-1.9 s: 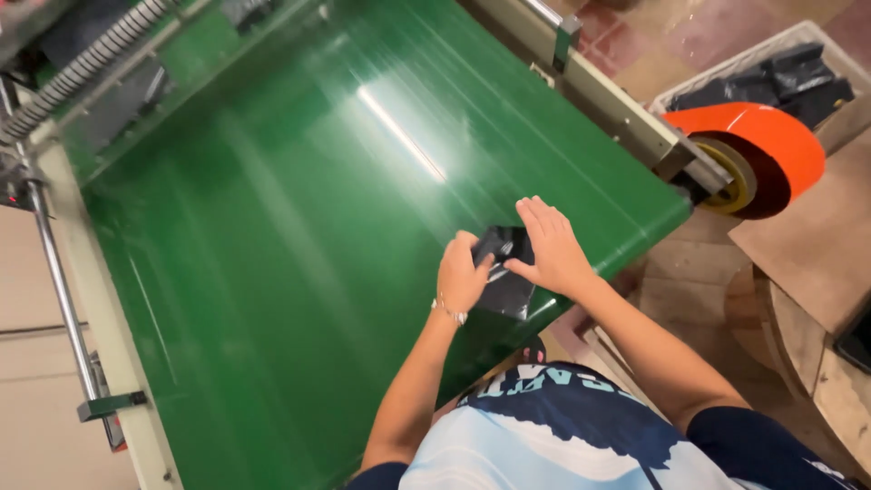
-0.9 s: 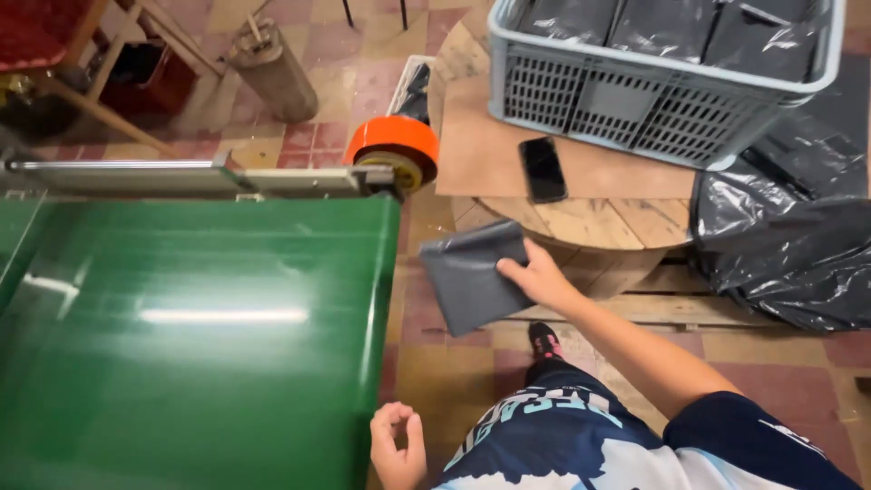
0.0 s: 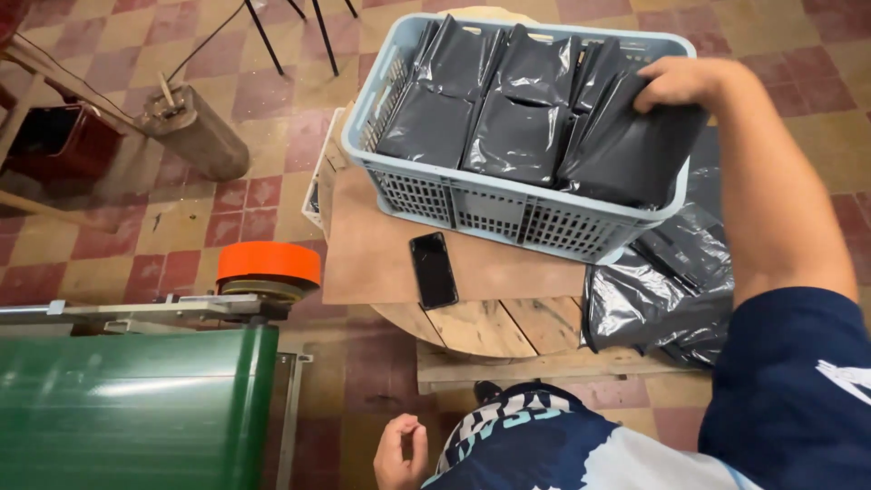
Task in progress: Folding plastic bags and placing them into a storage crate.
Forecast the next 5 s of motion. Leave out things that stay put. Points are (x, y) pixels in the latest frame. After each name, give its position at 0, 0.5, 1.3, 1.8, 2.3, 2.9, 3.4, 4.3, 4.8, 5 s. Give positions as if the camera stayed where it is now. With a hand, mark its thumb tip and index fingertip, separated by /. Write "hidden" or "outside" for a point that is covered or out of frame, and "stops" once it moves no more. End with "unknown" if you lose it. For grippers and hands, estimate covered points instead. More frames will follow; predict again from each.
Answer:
folded black plastic bag bundle: (634, 143) (610, 160) (490, 155) hidden hidden hidden hidden hidden hidden hidden
black plastic bag: outside outside outside outside outside outside outside outside (128, 468) (131, 468)
left hand: (416, 428)/(414, 420) (425, 422)/(423, 416) (398, 479)/(396, 480) outside outside outside outside outside outside outside
right hand: (643, 109)/(632, 110) (587, 166)/(580, 109) (472, 232)/(448, 194) outside outside (356, 451)/(312, 448) unknown

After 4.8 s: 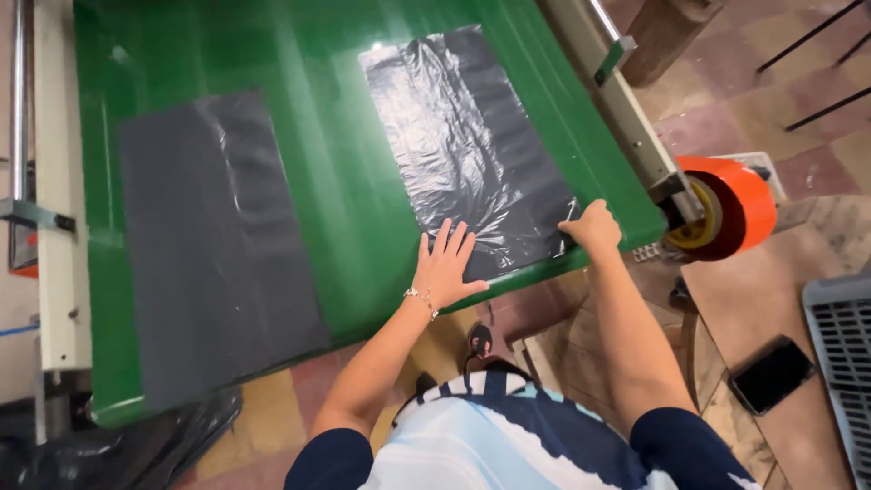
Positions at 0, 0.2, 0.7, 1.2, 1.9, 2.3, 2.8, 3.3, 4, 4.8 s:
black plastic bag: (467, 152) (469, 154) (471, 162) (462, 193) (455, 182) (464, 188) (471, 191) (462, 194) (492, 197) (488, 200)
left hand: (489, 290)/(472, 240) (494, 297)/(471, 241) (450, 275)/(460, 260) (406, 152)/(399, 149) (448, 141)/(429, 123) (368, 155)/(416, 154) (428, 194)/(402, 173) (456, 238)/(434, 202) (460, 179)/(465, 198) (313, 372)/(289, 310)
right hand: (559, 230)/(593, 217) (559, 219)/(575, 216) (595, 215)/(575, 202) (526, 130)/(535, 126) (478, 120)/(484, 101) (505, 138)/(502, 134) (517, 195)/(514, 179) (499, 190)/(506, 148) (513, 224)/(505, 220) (345, 316)/(328, 289)

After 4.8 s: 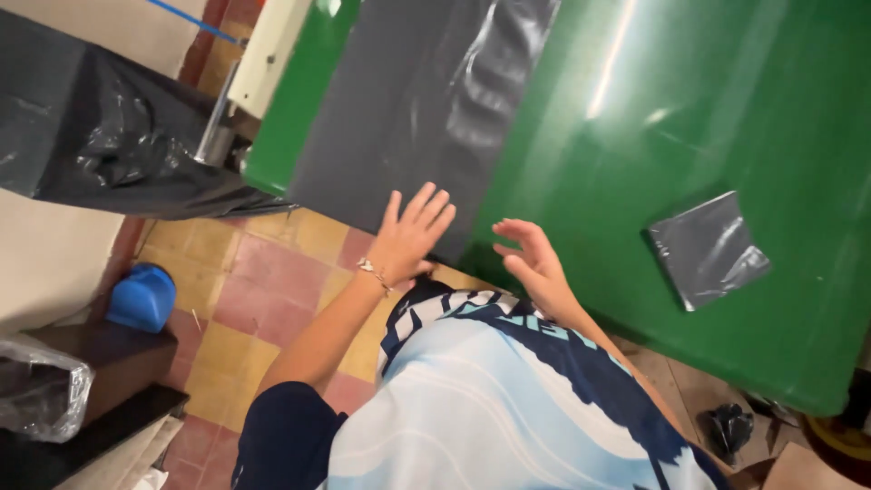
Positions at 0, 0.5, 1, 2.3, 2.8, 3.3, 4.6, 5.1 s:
black plastic bag: (415, 102) (440, 82) (458, 40) (468, 24) (447, 48) (461, 73) (658, 220) (686, 242)
left hand: (429, 271)/(454, 210) (344, 199)/(353, 189) outside outside (382, 31)/outside (401, 112)/(398, 111) (652, 188)/(645, 173) (698, 216)/(679, 208)
right hand: (504, 262)/(507, 225) (417, 235)/(417, 211) (510, 43)/(517, 34) outside (490, 81)/(487, 69) (412, 125)/(406, 91) (673, 243)/(724, 248) (726, 277)/(781, 272)

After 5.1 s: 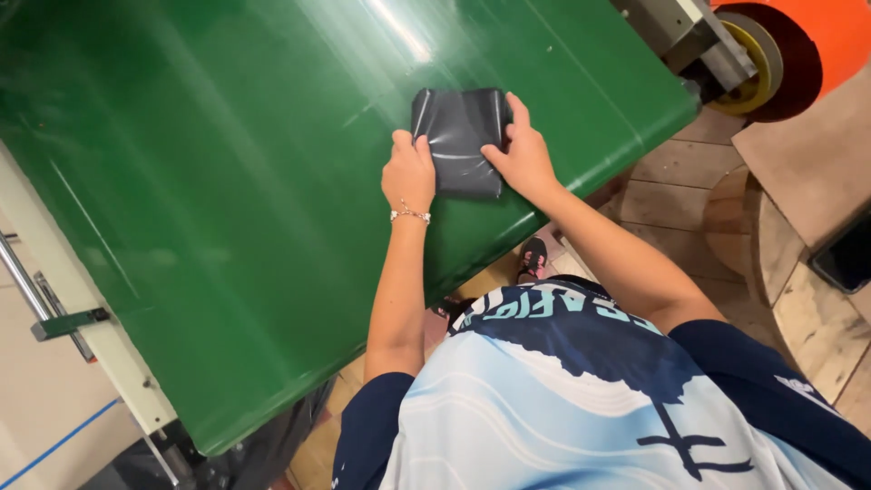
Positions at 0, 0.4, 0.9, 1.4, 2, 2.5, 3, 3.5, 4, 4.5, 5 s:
black plastic bag: (461, 143) (456, 142) (513, 219) (664, 278) (849, 340) outside stops
black plastic bag: (461, 140) (455, 141) (510, 212) (659, 274) (845, 339) outside stops
left hand: (423, 136)/(411, 145) (433, 131)/(406, 131) (518, 225)/(508, 221) (619, 337)/(614, 335) (742, 381)/(742, 391) (704, 385)/(704, 392) (702, 377)/(699, 384) (691, 370)/(671, 382) (603, 368)/(570, 294) (495, 344)/(480, 297) (472, 285)/(455, 250)
right hand: (487, 145)/(511, 91) (480, 157)/(510, 95) (539, 244)/(552, 174) (735, 321)/(744, 323) outside (841, 208)/outside (857, 234)/outside (720, 297)/(736, 284) (595, 343)/(568, 303) (432, 314)/(423, 301) (393, 274)/(434, 310)

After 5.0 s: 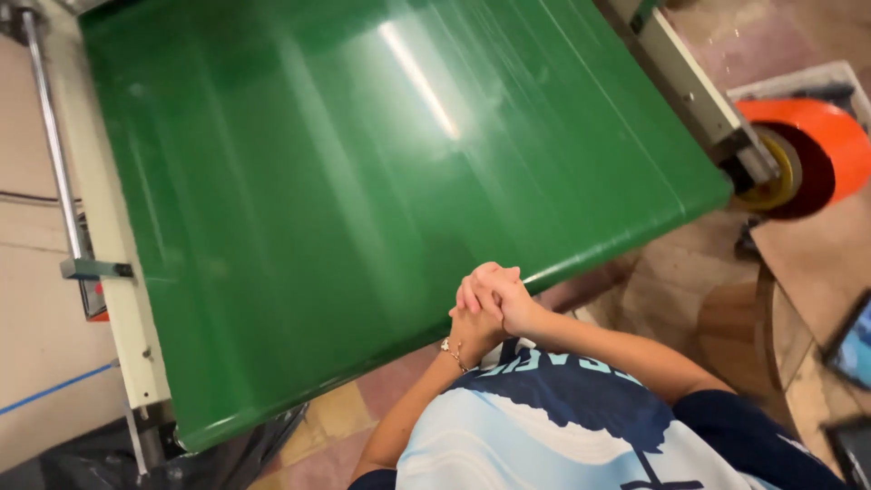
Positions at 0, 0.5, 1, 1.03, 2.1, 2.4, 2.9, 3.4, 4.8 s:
black plastic bag: hidden (459, 47) (459, 47) (459, 47) (510, 139) (501, 136) (482, 132) (479, 128) (492, 160)
left hand: (521, 314)/(511, 279) (526, 275)/(515, 257) (548, 256)/(532, 213) (549, 258)/(536, 212) (495, 276)/(498, 269) (476, 259)/(475, 246) (407, 104)/(398, 106) (422, 107)/(400, 85) (450, 212)/(446, 217)
right hand: (477, 273)/(503, 317) (521, 234)/(474, 254) (537, 216)/(528, 210) (540, 210)/(537, 208) (631, 189)/(626, 180) (656, 206)/(625, 183) (520, 67)/(531, 63) (502, 71)/(505, 47) (556, 173)/(547, 167)

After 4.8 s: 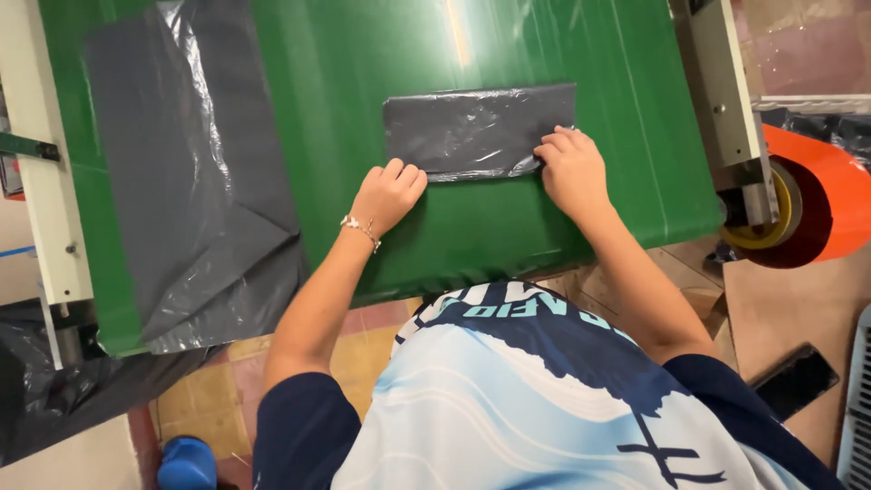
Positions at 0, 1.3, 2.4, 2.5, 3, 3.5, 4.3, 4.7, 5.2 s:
black plastic bag: (479, 132) (515, 156) stops
black plastic bag: (193, 177) (227, 218) (224, 219) (227, 222) (202, 146) (235, 111) (218, 130) (222, 138) (232, 145)
left hand: (420, 178)/(415, 182) (317, 172)/(318, 169) (199, 334)/(184, 316) (200, 347)/(183, 321) (28, 134)/(28, 135) (86, 42)/(83, 50) (27, 90)/(115, 88) (113, 164)/(84, 146) (156, 210)/(153, 214)
right hand: (545, 162)/(538, 154) (577, 193)/(581, 184) (269, 338)/(247, 310) (264, 334)/(259, 309) (216, 97)/(226, 101) (208, 17)/outside (197, 90)/(182, 83) (240, 147)/(222, 140) (183, 209)/(133, 164)

